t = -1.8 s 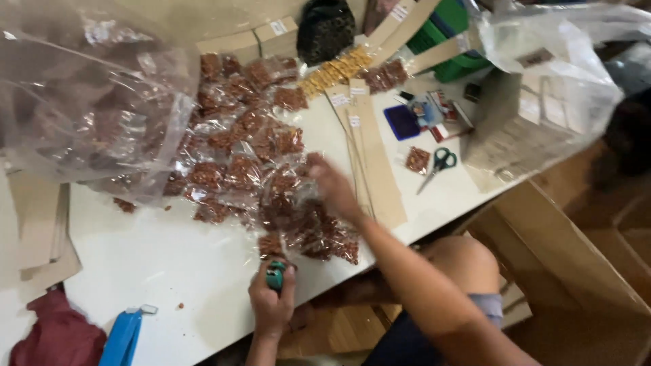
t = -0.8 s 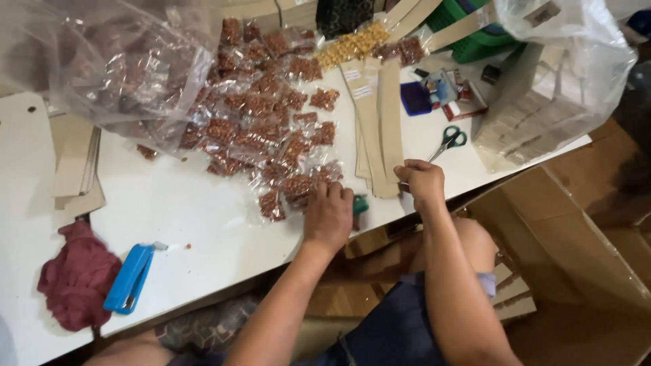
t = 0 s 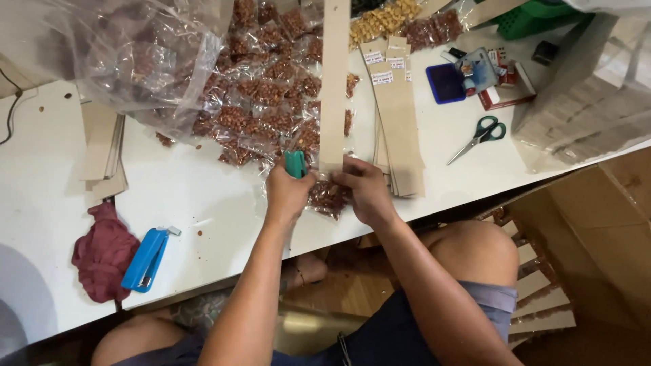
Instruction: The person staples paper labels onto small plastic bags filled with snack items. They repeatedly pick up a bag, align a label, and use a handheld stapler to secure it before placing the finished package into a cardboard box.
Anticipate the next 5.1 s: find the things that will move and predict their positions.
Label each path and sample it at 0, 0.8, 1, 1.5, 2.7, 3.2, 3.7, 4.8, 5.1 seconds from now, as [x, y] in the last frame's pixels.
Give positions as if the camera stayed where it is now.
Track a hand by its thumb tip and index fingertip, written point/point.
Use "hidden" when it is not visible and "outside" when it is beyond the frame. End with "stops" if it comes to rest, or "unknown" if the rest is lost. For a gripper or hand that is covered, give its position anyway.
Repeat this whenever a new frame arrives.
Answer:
green handheld stapler: [295, 163] [278, 176] [278, 175] [286, 173] [290, 156] [285, 172] [279, 150] [305, 125] [310, 144]
labeled cardboard strip: [335, 81] [300, 88] [312, 98] [314, 98] [318, 125] [316, 104] [292, 101] [345, 96] [345, 95]
small bag of red peanuts: [325, 193] [317, 198] [320, 199] [325, 199] [319, 207] [325, 207] [323, 207] [339, 203] [339, 204]
small bag of red peanuts: hidden hidden hidden hidden [311, 193] [324, 196] [321, 195] [339, 190] [339, 193]
left hand: [315, 178]/[305, 168] [308, 183]/[295, 176] [306, 182]/[294, 175] [305, 179]/[299, 174] [307, 180]/[295, 155] [313, 183]/[299, 172] [294, 131]/[307, 139] [335, 143]/[321, 140] [335, 157]/[322, 150]
right hand: [332, 174]/[335, 169] [323, 175]/[327, 164] [321, 177]/[326, 161] [321, 175]/[328, 162] [318, 179]/[318, 179] [328, 173]/[327, 177] [320, 181]/[322, 181] [343, 161]/[343, 165] [344, 161]/[344, 165]

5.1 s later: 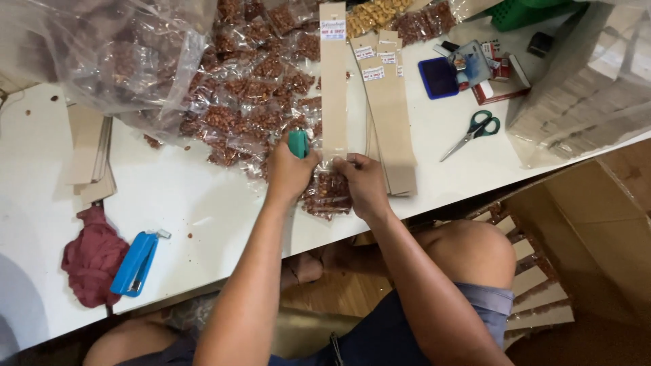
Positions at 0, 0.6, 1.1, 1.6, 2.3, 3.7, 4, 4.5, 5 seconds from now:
green handheld stapler: [298, 142] [274, 146] [295, 134] [290, 144] [268, 169] [317, 125] [296, 114] [257, 139] [313, 113]
labeled cardboard strip: [334, 91] [335, 100] [314, 108] [331, 103] [340, 116] [338, 112] [327, 109] [330, 120] [326, 125]
small bag of red peanuts: [329, 203] [323, 210] [319, 218] [326, 216] [326, 221] [325, 228] [326, 227] [320, 232] [321, 239]
small bag of red peanuts: [329, 192] [324, 198] [318, 207] [325, 204] [328, 208] [325, 216] [326, 215] [321, 220] [321, 225]
small bag of red peanuts: [329, 181] [325, 187] [325, 189] [325, 191] [329, 196] [325, 202] [326, 202] [321, 208] [320, 212]
small bag of red peanuts: hidden hidden [307, 186] [323, 178] [330, 183] [326, 189] [325, 189] [321, 194] [320, 198]
small bag of red peanuts: hidden hidden hidden hidden [297, 184] [327, 175] [325, 174] [321, 177] [320, 183]
left hand: [324, 156]/[311, 149] [288, 154]/[271, 153] [304, 165]/[303, 137] [318, 160]/[304, 148] [304, 176]/[277, 168] [304, 95]/[319, 116] [303, 99]/[315, 118] [253, 150]/[248, 134] [320, 146]/[311, 118]
right hand: [333, 160]/[334, 164] [328, 166]/[328, 160] [343, 146]/[312, 158] [325, 156]/[325, 159] [328, 163]/[330, 152] [341, 155]/[334, 161] [337, 155]/[331, 169] [330, 159]/[331, 153] [321, 156]/[322, 164]

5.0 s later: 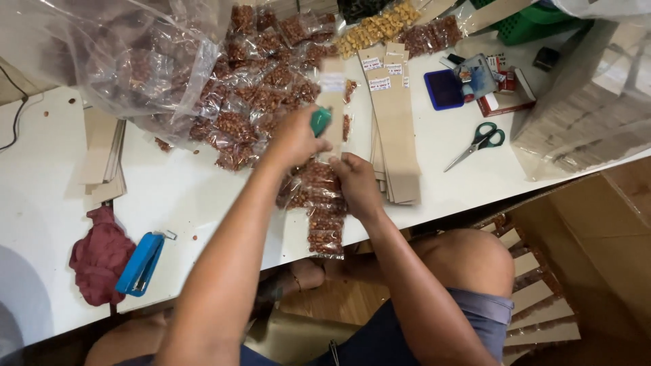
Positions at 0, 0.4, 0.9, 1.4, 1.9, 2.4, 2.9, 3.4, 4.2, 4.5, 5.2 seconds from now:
green handheld stapler: [320, 121] [294, 115] [302, 157] [298, 129] [309, 118] [303, 117] [344, 179] [302, 101] [278, 104] [341, 117] [324, 122]
labeled cardboard strip: [334, 132] [340, 129] [349, 135] [332, 133] [350, 125] [344, 131] [348, 125] [352, 126] [353, 128] [348, 131] [363, 132]
small bag of red peanuts: [325, 244] [329, 243] [329, 247] [328, 252] [331, 250] [321, 259] [323, 259] [321, 258] [316, 266] stops
small bag of red peanuts: [325, 231] [330, 231] [330, 235] [329, 240] [332, 238] [323, 246] [326, 247] [324, 245] [320, 253] stops
small bag of red peanuts: [325, 218] [331, 218] [332, 222] [330, 227] [335, 225] [326, 234] [328, 234] [327, 233] [324, 239] stops
small bag of red peanuts: [325, 203] [332, 204] [335, 208] [331, 212] [336, 212] [328, 221] [331, 222] [329, 220] [328, 226] stops
small bag of red peanuts: [325, 189] [331, 189] [336, 193] [332, 199] [338, 198] [331, 206] [334, 208] [332, 206] [331, 212] [328, 212] [332, 216]
small bag of red peanuts: [318, 173] [330, 174] [337, 178] [339, 181] [340, 183] [332, 191] [334, 191] [335, 191] [335, 197] [331, 199] [337, 203]
small bag of red peanuts: hidden hidden hidden [326, 172] [341, 167] [333, 174] [335, 175] [337, 176] [338, 183] [333, 186] [340, 189]
small bag of red peanuts: hidden hidden hidden hidden hidden hidden [339, 153] [339, 160] [340, 167] [341, 170] [343, 176]
small bag of red peanuts: hidden hidden hidden hidden hidden hidden hidden hidden hidden [333, 160] [346, 162]
left hand: [326, 152]/[319, 126] [317, 110]/[312, 117] [320, 173]/[299, 150] [315, 160]/[310, 141] [334, 127]/[321, 125] [317, 126]/[308, 124] [334, 171]/[341, 162] [317, 95]/[323, 108] [287, 121]/[281, 102] [332, 141]/[344, 117] [349, 142]/[331, 125]
right hand: [327, 162]/[328, 171] [338, 162]/[336, 167] [345, 163]/[344, 153] [342, 139]/[328, 152] [346, 147]/[344, 153] [342, 160]/[340, 159] [342, 140]/[338, 148] [357, 150]/[349, 157] [354, 141]/[344, 144] [357, 135]/[342, 143] [357, 141]/[357, 150]

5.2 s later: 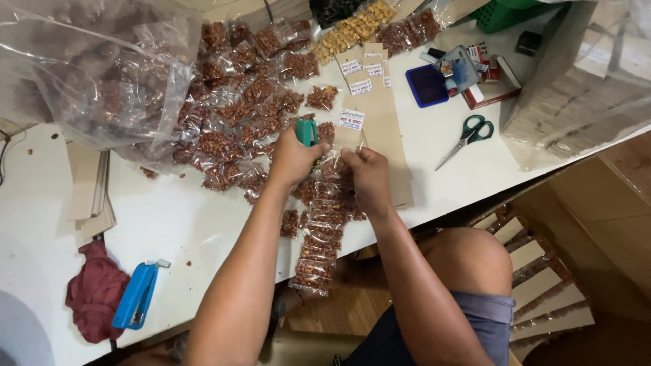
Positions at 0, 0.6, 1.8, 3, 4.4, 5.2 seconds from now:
green handheld stapler: [306, 131] [304, 112] [305, 127] [259, 236] [276, 279] [263, 200]
labeled cardboard strip: [347, 137] [334, 141] [339, 138] [339, 166] hidden hidden
small bag of red peanuts: [311, 283] [314, 283] [321, 282] [334, 288] hidden hidden
small bag of red peanuts: hidden hidden [331, 164] [336, 193] hidden hidden
left hand: [334, 149]/[315, 133] [323, 109]/[325, 119] [326, 152]/[315, 135] [273, 225]/[277, 231] [292, 288]/[289, 268] [285, 214]/[264, 201]
right hand: [341, 148]/[343, 157] [335, 157]/[334, 155] [340, 146]/[332, 149] [331, 167]/[341, 174] [526, 230]/[524, 217] [395, 182]/[402, 171]

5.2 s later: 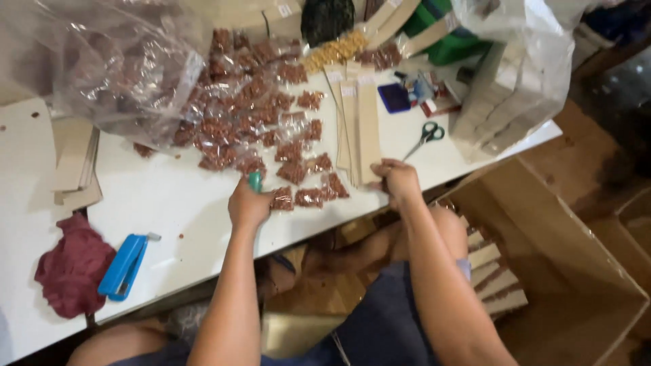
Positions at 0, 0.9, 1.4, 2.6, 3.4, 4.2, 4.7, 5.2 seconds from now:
green handheld stapler: [254, 181] [259, 194] [259, 197] [305, 182] [278, 171] [299, 162] [299, 187] [297, 179]
labeled cardboard strip: [368, 127] [300, 128] [300, 122] [326, 144] [312, 122] [363, 134] [341, 120] [331, 117]
small bag of red peanuts: [281, 199] [299, 213] [300, 216] [323, 212] [322, 211] [348, 206] [335, 209] [332, 217]
small bag of red peanuts: hidden hidden hidden hidden hidden [322, 161] [332, 192] [329, 200]
left hand: [275, 193]/[255, 183] [285, 197]/[272, 192] [283, 200]/[270, 193] [318, 190]/[304, 181] [292, 164]/[295, 171] [326, 171]/[314, 167] [324, 192]/[306, 190] [320, 186]/[308, 173]
right hand: [372, 167]/[377, 161] [299, 194]/[302, 181] [295, 197]/[300, 182] [332, 180]/[325, 190] [318, 189]/[319, 187] [358, 177]/[364, 172] [337, 183]/[350, 164] [329, 182]/[331, 186]

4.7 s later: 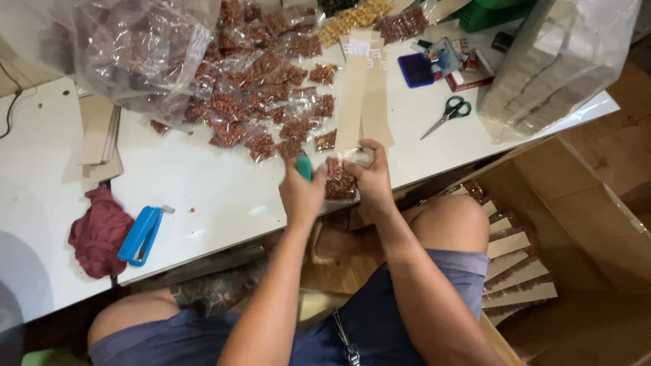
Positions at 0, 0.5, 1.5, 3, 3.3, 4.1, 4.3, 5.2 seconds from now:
green handheld stapler: [304, 167] [301, 159] [324, 137] [297, 134] [265, 112] [294, 99] [298, 136] [281, 126]
labeled cardboard strip: [352, 97] [340, 93] [366, 111] [336, 105] [319, 105] [318, 94] [335, 119] [326, 105]
small bag of red peanuts: [341, 191] [336, 199] [346, 207] [324, 200] [324, 198] [322, 203] [320, 211] [324, 213]
small bag of red peanuts: [339, 173] [334, 181] [347, 193] [324, 186] [323, 184] [322, 190] [322, 197] [323, 198]
small bag of red peanuts: hidden hidden hidden hidden [291, 136] [322, 161] stops
left hand: [330, 173]/[312, 171] [325, 167]/[313, 153] [334, 143]/[317, 142] [307, 144]/[295, 133] [287, 132]/[276, 116] [309, 88]/[316, 103] [303, 148]/[295, 132] [303, 132]/[297, 132]
right hand: [345, 164]/[360, 144] [336, 162]/[338, 167] [354, 158]/[356, 148] [329, 143]/[335, 138] [340, 116]/[322, 135] [323, 143]/[320, 146] [331, 143]/[331, 141] [326, 132]/[326, 136]

